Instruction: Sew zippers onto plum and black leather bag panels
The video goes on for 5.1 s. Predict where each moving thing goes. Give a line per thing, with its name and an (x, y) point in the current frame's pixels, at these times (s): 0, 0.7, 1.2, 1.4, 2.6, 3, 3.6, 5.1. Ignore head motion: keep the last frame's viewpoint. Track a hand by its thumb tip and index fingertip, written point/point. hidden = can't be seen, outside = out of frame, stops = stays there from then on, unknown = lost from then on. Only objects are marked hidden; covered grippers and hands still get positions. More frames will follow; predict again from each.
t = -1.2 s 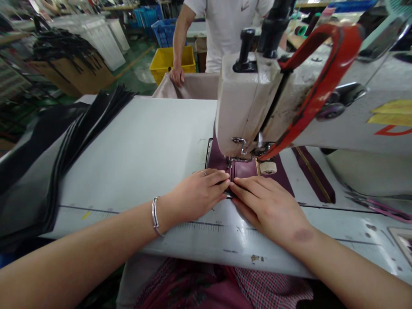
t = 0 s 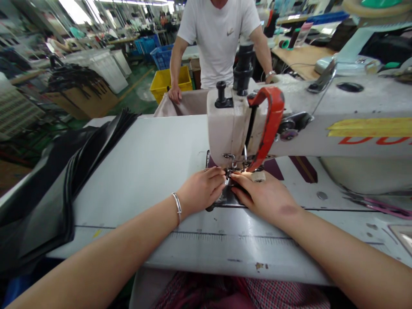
plum leather zipper panel: (239, 167) (255, 156) (200, 133) (178, 193) (192, 204) (186, 171) (204, 151) (229, 56)
left hand: (225, 186)/(229, 180) (218, 178)/(226, 176) (205, 158)/(213, 152) (185, 214)/(196, 197) (191, 155)/(185, 156) (196, 165)/(198, 152) (205, 147)/(200, 136) (193, 185)/(197, 168)
right hand: (236, 188)/(233, 178) (236, 189)/(232, 176) (247, 182)/(241, 176) (228, 218)/(215, 207) (205, 258)/(191, 233) (188, 216)/(178, 201) (196, 214)/(187, 207) (198, 264)/(188, 245)

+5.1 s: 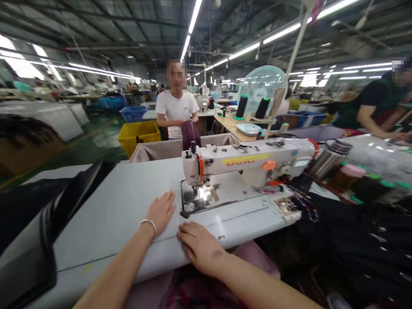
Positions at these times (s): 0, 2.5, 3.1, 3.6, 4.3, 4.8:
black leather zipper panel: hidden hidden hidden hidden (205, 279) (223, 239)
left hand: (176, 207)/(177, 196) (103, 211)/(90, 200) unknown

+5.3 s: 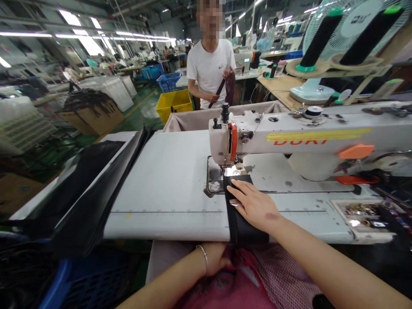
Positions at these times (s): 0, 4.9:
black leather zipper panel: (245, 219) (226, 209)
left hand: (236, 268)/(239, 254) (207, 210)/(221, 195)

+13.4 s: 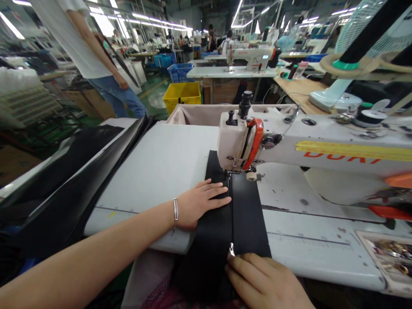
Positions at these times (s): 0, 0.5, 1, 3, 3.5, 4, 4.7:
black leather zipper panel: (232, 225) (232, 215) (232, 208) (232, 242) (233, 238) (233, 221) (233, 195)
metal thread snips: hidden (246, 289) (245, 272) outside hidden hidden (244, 284)
right hand: (246, 282)/(228, 273) (237, 270)/(229, 251) (243, 250)/(229, 239) outside/(234, 305) outside (248, 301)/(233, 300) (241, 257)/(231, 250)

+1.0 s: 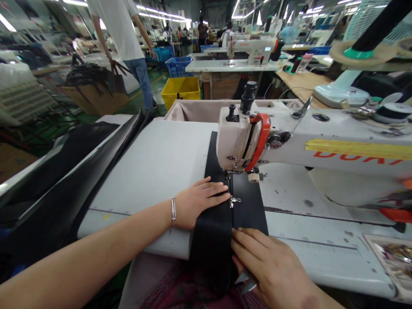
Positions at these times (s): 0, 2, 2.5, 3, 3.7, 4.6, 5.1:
black leather zipper panel: (232, 210) (232, 247) (233, 245) (233, 224) (233, 196) (231, 182) (230, 179)
metal thread snips: (246, 282) outside hidden hidden (245, 295) (240, 231) (243, 221)
right hand: (243, 256)/(229, 244) outside outside outside (241, 264)/(231, 256) (237, 215)/(230, 210) (237, 208)/(231, 201)

